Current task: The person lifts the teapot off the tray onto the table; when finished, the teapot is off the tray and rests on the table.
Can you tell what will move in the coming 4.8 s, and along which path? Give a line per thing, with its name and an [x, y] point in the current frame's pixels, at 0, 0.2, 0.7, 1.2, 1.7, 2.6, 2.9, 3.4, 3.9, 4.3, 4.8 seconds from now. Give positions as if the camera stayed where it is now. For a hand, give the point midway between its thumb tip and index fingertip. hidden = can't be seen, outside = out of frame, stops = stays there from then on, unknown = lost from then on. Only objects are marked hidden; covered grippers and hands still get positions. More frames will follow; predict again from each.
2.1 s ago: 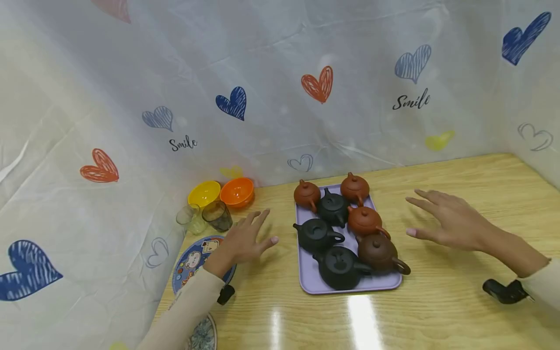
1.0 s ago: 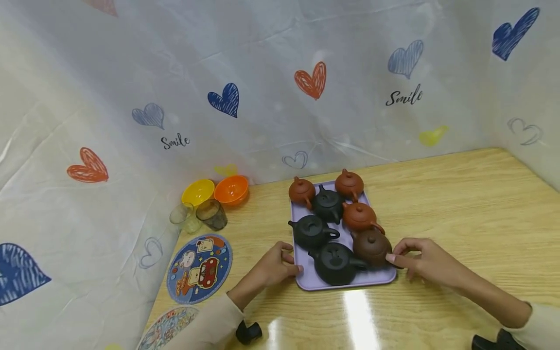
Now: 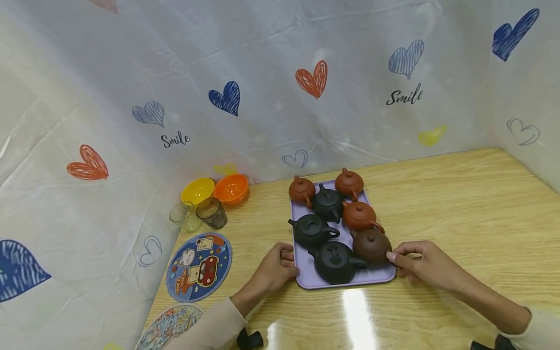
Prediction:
dark brown clay teapot: [372, 246] [373, 247] [378, 249] [391, 231] [399, 194] [389, 173] [385, 173] [382, 170] stops
right hand: [386, 260] [387, 260] [397, 259] [414, 240] [421, 199] [405, 172] [399, 170] [395, 169] [395, 165] [401, 160] [407, 171]

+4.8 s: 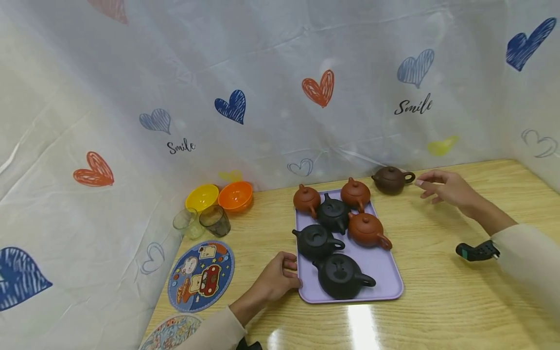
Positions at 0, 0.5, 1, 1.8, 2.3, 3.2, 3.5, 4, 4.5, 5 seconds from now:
red clay teapot: [366, 228] [366, 228] [366, 228] [365, 229] [367, 232] [377, 228] [384, 219] [399, 205] stops
right hand: [415, 181] [397, 218] [379, 242] [377, 241] [382, 238] [395, 227] [403, 217] [419, 203] [420, 200] [416, 200]

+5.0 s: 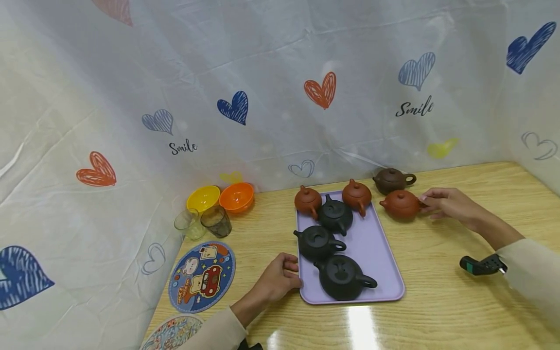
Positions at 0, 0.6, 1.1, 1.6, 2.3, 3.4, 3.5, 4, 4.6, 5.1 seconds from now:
large black clay teapot: [341, 277] [341, 277] [341, 277] [341, 277] [341, 277] [340, 277] [340, 277] [343, 277] [348, 267] [363, 263]
right hand: [417, 201] [418, 202] [420, 198] [430, 196] [393, 238] [363, 286] [364, 287] [366, 284] [374, 275] [392, 269]

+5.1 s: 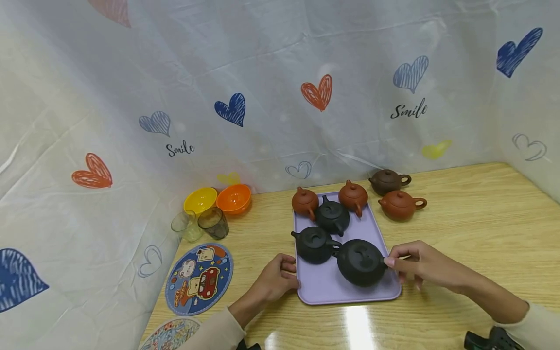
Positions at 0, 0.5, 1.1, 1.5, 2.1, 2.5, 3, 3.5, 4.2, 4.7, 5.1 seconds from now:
large black clay teapot: [361, 262] [383, 254] [400, 242] [408, 233] [412, 235] stops
right hand: [389, 268] [414, 258] [429, 242] [437, 233] [438, 232] [436, 231] [443, 217] [423, 228] [363, 245] [341, 247] [332, 248]

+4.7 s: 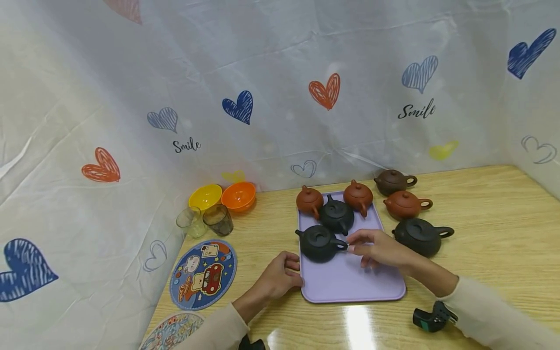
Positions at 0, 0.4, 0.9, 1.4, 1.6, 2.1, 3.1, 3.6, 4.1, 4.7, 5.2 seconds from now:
black clay teapot: [318, 243] [318, 243] [319, 244] [320, 245] [321, 246] [329, 247] [357, 256] [379, 265] [412, 269] [439, 281] [440, 281]
right hand: [346, 247] [336, 247] [335, 249] [335, 252] [335, 253] [347, 254] [383, 263] [411, 271] [447, 275] [473, 281] [473, 279]

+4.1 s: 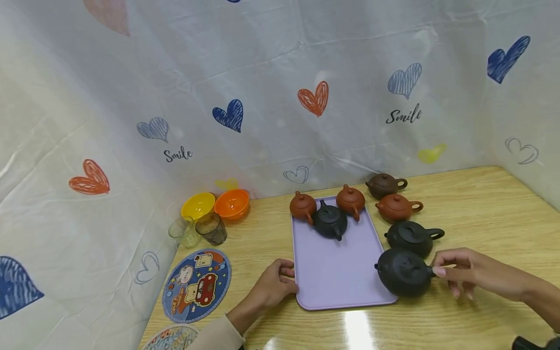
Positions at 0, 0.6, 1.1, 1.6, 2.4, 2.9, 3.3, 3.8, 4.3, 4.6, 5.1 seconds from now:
black clay teapot: [404, 271] [432, 282] stops
right hand: [438, 275] [464, 281] [465, 279] [460, 267] [397, 228] [346, 224] [335, 232] [337, 234] [337, 234] [337, 232] [348, 226]

